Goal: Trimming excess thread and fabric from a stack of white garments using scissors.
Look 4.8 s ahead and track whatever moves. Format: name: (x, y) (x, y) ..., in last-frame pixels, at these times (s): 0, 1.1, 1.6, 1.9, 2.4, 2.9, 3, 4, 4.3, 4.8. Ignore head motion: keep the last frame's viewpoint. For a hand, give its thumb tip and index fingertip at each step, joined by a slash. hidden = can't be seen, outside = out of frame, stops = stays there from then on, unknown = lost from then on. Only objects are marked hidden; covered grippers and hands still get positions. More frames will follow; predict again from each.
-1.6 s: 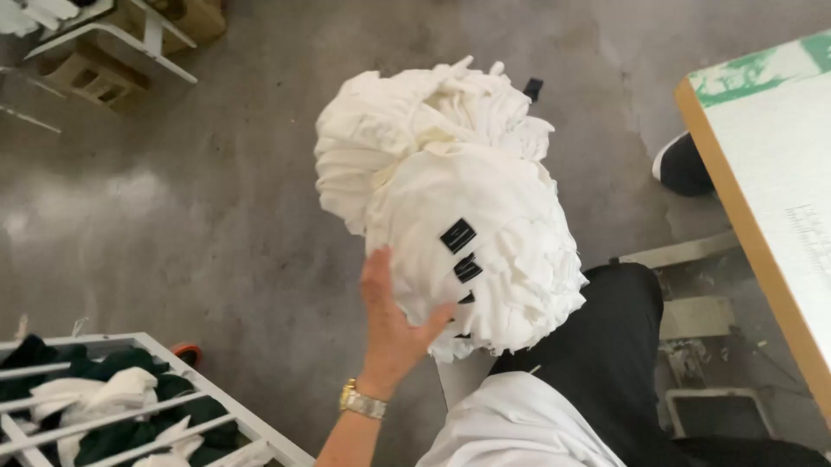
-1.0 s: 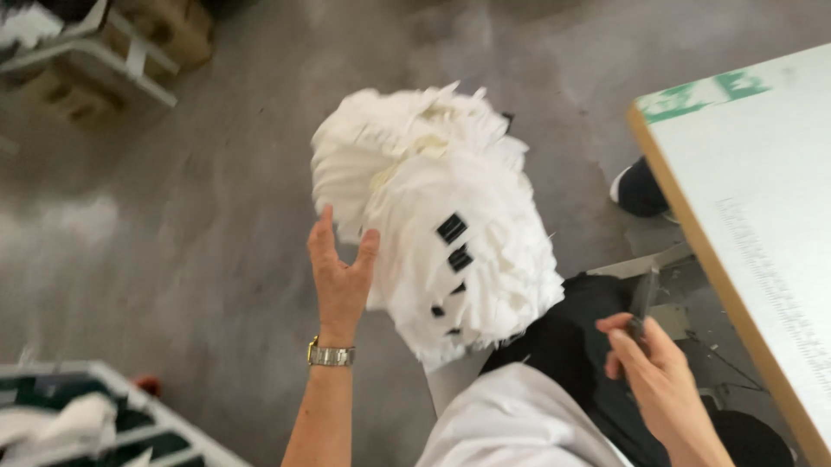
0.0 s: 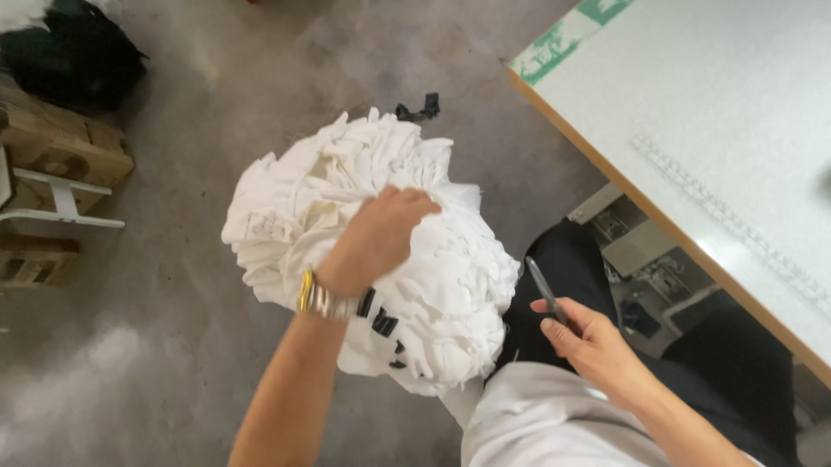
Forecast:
metal scissors: (551, 301) (536, 191) hidden hidden hidden hidden hidden (489, 372) (490, 318) (457, 336)
tied bundle of white garments: (377, 249) (383, 239) (415, 246) (401, 228) (351, 163) (420, 287) (416, 291) (387, 280) (393, 269) (382, 281)
left hand: (387, 226)/(433, 209) (252, 192)/(258, 208) (354, 203)/(353, 211) (342, 209)/(345, 208) (240, 284)/(177, 229) (274, 352)/(296, 308) (271, 338)/(267, 318) (383, 239)/(308, 167) (375, 331)/(393, 280) (433, 363)/(414, 380)
right hand: (546, 322)/(532, 316) (517, 185)/(511, 183) (465, 320)/(469, 318) unknown

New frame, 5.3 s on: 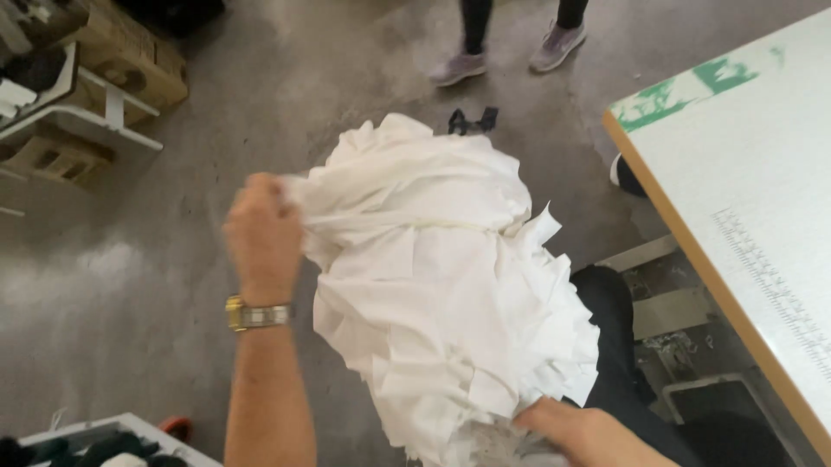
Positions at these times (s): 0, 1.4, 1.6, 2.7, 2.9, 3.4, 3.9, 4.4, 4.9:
metal scissors: hidden (487, 370) (478, 368) (530, 244) (571, 283) (507, 280) (461, 309) (511, 269) (473, 363)
tied bundle of white garments: (448, 279) (430, 285) stops
white garment with black label: hidden (404, 312) (406, 313) (401, 177) (408, 192) stops
white garment with black label: hidden hidden hidden hidden hidden (431, 361) (424, 342) (446, 319) (450, 321)
left hand: (278, 213)/(280, 199) (422, 336)/(423, 335) (427, 340)/(433, 333) (316, 144)/(297, 127) (410, 411)/(390, 399) (415, 448)/(416, 443) (411, 362)/(410, 357) (423, 336)/(429, 329) (424, 331)/(431, 326)
right hand: (519, 466)/(502, 432) (493, 463)/(475, 354) (483, 453)/(458, 342) (517, 277)/(514, 248) (546, 310)/(550, 284) (500, 314)/(489, 291) (433, 364)/(438, 316) (493, 325)/(491, 258) (475, 466)/(452, 337)

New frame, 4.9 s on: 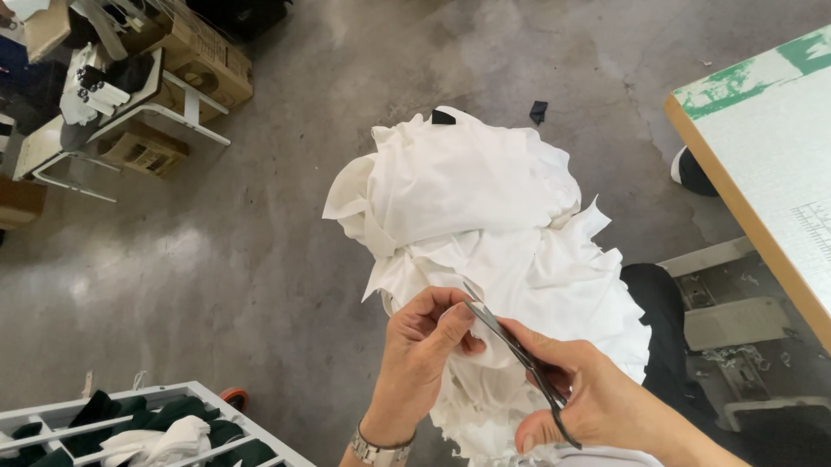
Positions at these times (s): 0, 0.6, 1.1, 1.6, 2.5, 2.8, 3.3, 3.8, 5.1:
metal scissors: (513, 345) (510, 348) (510, 342) (555, 299) (524, 266) (526, 240) (586, 360) (534, 317) (505, 345)
white garment with black label: (491, 305) (497, 304) (493, 295) (488, 289) (455, 186) stops
white garment with black label: hidden hidden hidden hidden (484, 297) (482, 293) (474, 327) (473, 331) (473, 307)
left hand: (466, 309)/(472, 306) (476, 321)/(474, 310) (476, 313)/(474, 302) (464, 288)/(465, 270) (472, 305)/(472, 300) (440, 287)/(449, 278) (437, 372)/(437, 366) (455, 392)/(459, 400) (468, 322)/(471, 324)
right hand: (511, 442)/(493, 320) (499, 436)/(499, 333) (502, 434)/(502, 327) (527, 374)/(522, 292) (512, 297)/(519, 286) (508, 278)/(513, 269) (570, 394)/(569, 393) (537, 354)/(539, 355) (514, 456)/(488, 330)

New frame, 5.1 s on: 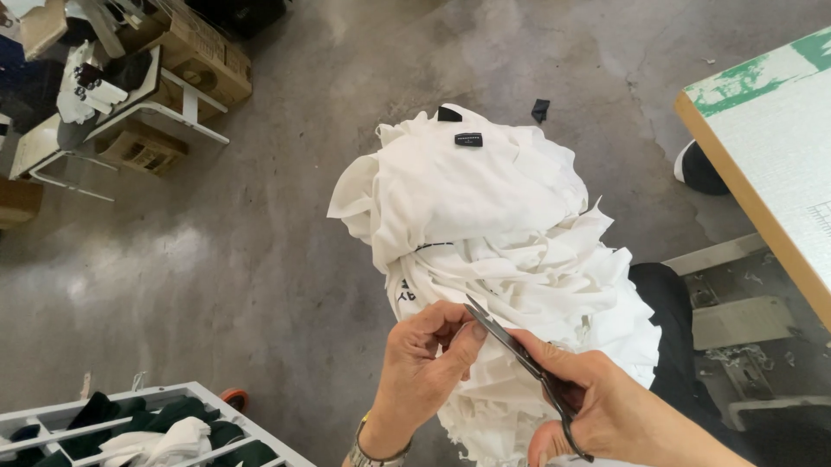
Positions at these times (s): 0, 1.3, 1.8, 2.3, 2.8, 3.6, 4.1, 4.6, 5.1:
metal scissors: (518, 350) (638, 150) (587, 305) (593, 336) (574, 385) (581, 327) (550, 266) (560, 252) (606, 169)
white garment with black label: (487, 311) (494, 230) (489, 241) (489, 241) (489, 241) (489, 241) (489, 241) (489, 241) hidden
white garment with black label: hidden hidden (503, 329) (503, 315) (521, 322) (509, 322) (504, 315) (503, 321) (513, 261)
left hand: (482, 327)/(485, 330) (504, 294)/(507, 291) (542, 364)/(537, 361) (498, 342)/(506, 327) (513, 354)/(514, 342) (521, 360)/(522, 346) (509, 349)/(516, 328) (477, 377)/(479, 386) (441, 407)/(425, 417)
right hand: (530, 465)/(500, 335) (618, 179)/(628, 165) (581, 343)/(560, 319) (578, 381)/(564, 339) (605, 439)/(565, 374) (563, 389)/(553, 314) (531, 312)/(526, 299) (551, 304)/(554, 298) (583, 220)/(578, 214)

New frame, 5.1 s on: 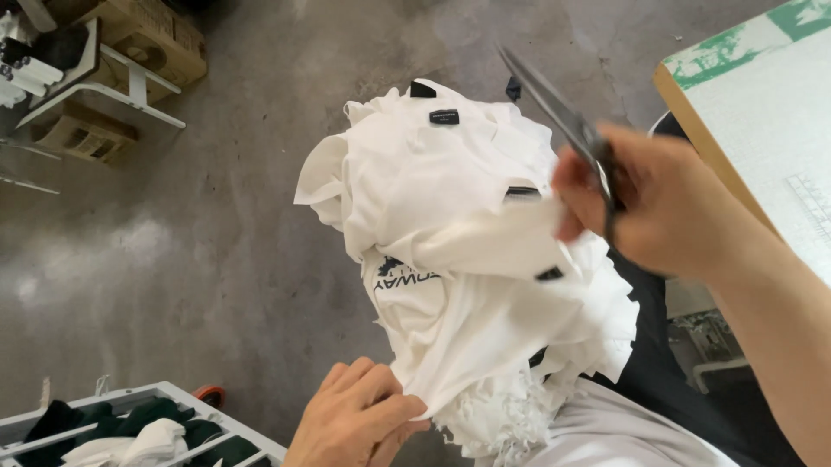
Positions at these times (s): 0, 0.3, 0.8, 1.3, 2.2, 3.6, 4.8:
metal scissors: (588, 143) (523, 144) (537, 205) (571, 212) (495, 302) (566, 265) (576, 272)
white garment with black label: (493, 246) (446, 212) hidden hidden hidden hidden hidden
white garment with black label: (461, 350) (485, 323) (459, 257) (473, 258) (490, 277) (505, 201) (505, 201)
white garment with black label: hidden hidden hidden hidden hidden (468, 317) (488, 308)
left hand: (424, 406)/(407, 418) (434, 366)/(423, 359) (394, 220)/(386, 212) (385, 243)/(381, 233) (439, 290)/(446, 277) (476, 397)/(459, 351) (463, 350)/(449, 327)
right hand: (565, 199)/(559, 193) (484, 196)/(471, 174) (525, 255)/(525, 242) (569, 265)/(555, 207) (513, 410)/(474, 274) (549, 312)/(546, 287) (531, 314)/(535, 285)

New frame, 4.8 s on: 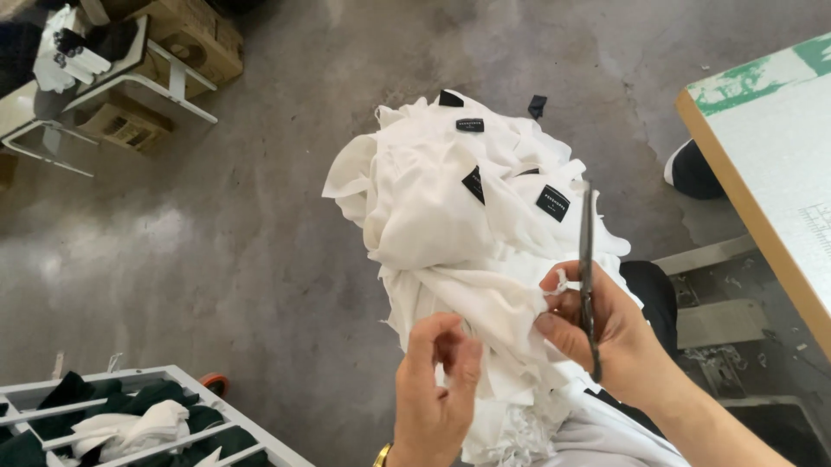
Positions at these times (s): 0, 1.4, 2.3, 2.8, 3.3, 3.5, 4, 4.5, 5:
metal scissors: (587, 285) (532, 336) (594, 246) (548, 318) (613, 295) (599, 314) (549, 345) (528, 329) (569, 293)
white garment with black label: (500, 311) (493, 294) (485, 185) (479, 202) (479, 202) (479, 202) (479, 202) (479, 202) hidden
white garment with black label: hidden hidden hidden (475, 330) (532, 317) (520, 299) (515, 298) (521, 291) (487, 189)
left hand: (473, 348)/(461, 326) (492, 314)/(493, 308) (443, 132)/(433, 144) (489, 407)/(482, 412) (505, 345)/(511, 342) (495, 303)/(501, 266) (483, 288)/(484, 288) (502, 299)/(506, 295) (434, 123)/(434, 99)
right hand: (541, 322)/(547, 295) (537, 440)/(509, 312) (580, 280)/(578, 257) (536, 345)/(544, 338) (589, 335)/(591, 315) (584, 383)/(588, 296) (535, 430)/(528, 317) (516, 420)/(509, 319) (548, 321)/(546, 311)

